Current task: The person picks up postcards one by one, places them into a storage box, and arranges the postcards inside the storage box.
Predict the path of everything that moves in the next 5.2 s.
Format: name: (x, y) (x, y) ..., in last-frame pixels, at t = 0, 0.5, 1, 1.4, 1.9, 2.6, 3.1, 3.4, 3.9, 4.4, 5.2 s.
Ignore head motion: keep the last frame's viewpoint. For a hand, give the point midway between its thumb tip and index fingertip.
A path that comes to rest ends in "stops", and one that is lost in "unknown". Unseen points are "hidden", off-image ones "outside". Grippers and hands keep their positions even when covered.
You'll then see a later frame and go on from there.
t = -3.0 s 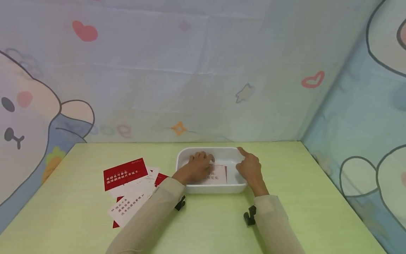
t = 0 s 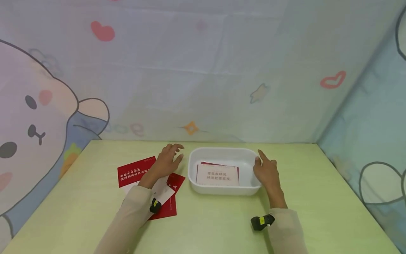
red postcard with white text: (136, 171) (136, 171) (136, 171) (138, 170) (141, 170) (140, 171) (143, 173) (143, 173) (144, 172) (150, 167) (177, 162)
left hand: (190, 150) (179, 153) (170, 155) (162, 157) (156, 161) (152, 164) (154, 164) (154, 163) (155, 159) (159, 154) (184, 148)

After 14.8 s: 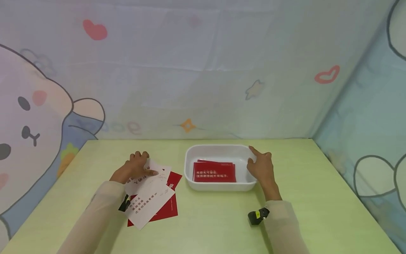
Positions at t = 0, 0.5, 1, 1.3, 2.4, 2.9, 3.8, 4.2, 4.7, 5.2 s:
white postcard with large red text: (140, 179) (140, 179) (141, 177) (140, 177) (145, 177) (148, 177) (151, 177) (155, 176) (163, 176) (171, 173)
left hand: (162, 161) (160, 163) (161, 160) (164, 158) (165, 155) (165, 156) (166, 157) (166, 155) (168, 156) (172, 155)

